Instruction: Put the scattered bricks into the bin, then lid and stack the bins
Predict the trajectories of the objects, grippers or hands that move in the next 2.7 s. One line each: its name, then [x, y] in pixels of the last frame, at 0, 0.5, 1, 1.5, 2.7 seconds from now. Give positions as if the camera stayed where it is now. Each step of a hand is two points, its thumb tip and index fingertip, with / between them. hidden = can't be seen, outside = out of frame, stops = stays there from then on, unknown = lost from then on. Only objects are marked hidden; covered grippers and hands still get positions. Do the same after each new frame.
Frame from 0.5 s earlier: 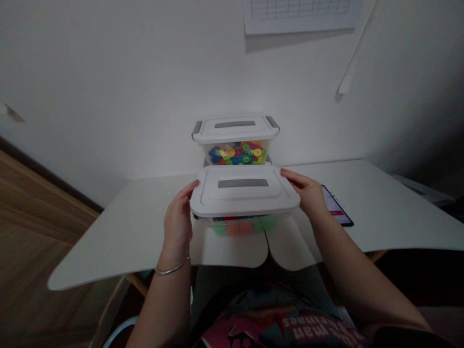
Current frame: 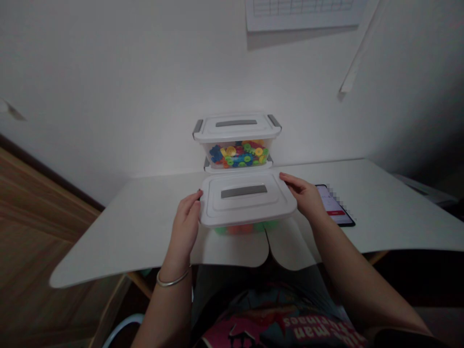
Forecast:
right hand: [283, 186]/[279, 177] [285, 186]/[277, 181] [279, 190]/[282, 176] [279, 192]/[281, 175] [275, 192]/[269, 177]

